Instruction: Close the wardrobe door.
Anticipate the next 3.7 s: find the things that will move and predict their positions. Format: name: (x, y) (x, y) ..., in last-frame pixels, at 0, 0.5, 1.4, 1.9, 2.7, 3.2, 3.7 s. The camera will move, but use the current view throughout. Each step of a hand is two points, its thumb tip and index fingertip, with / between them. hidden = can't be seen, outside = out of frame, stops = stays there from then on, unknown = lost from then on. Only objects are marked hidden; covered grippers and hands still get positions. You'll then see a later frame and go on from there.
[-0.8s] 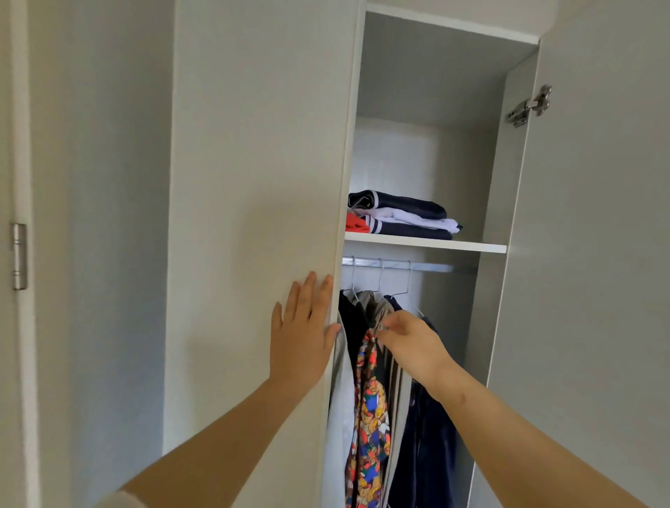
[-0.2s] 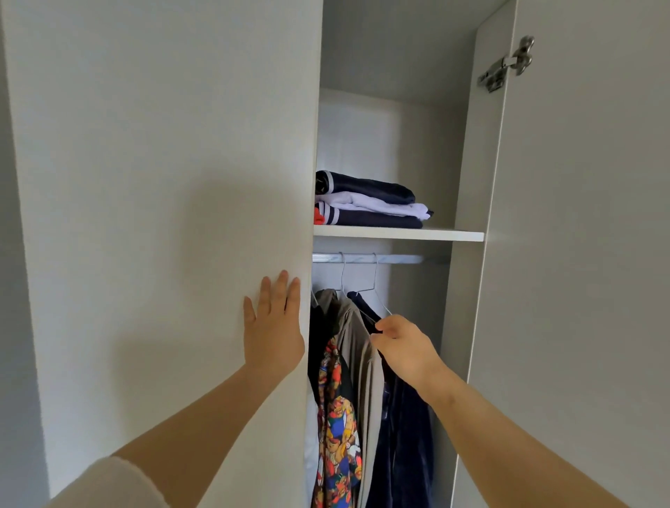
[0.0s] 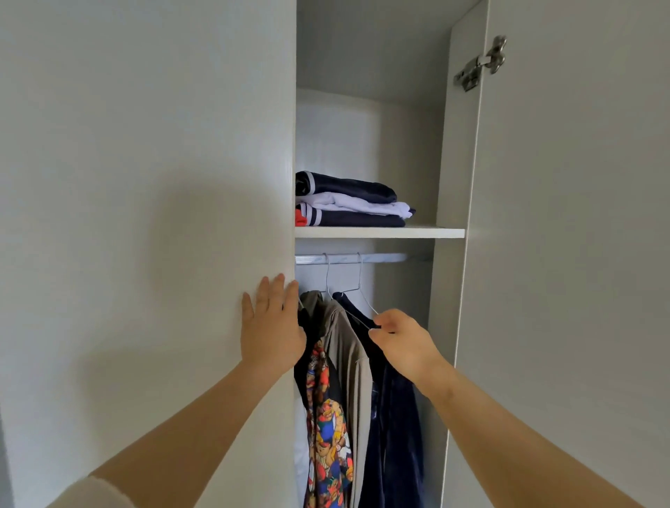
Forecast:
white wardrobe door with black knob: (571, 257) (571, 257) (589, 281) (485, 270) (403, 246) (397, 248) (397, 253)
left hand: (299, 319)/(292, 274) (546, 341)/(542, 305) (607, 385)/(606, 358) (439, 331)/(453, 311) (304, 310)/(268, 257) (296, 329)/(269, 269) (294, 335)/(269, 272)
right hand: (373, 324)/(372, 314) (619, 369)/(604, 350) outside (549, 364)/(516, 353) (331, 303)/(326, 311) (315, 289)/(314, 297) (314, 290)/(314, 299)

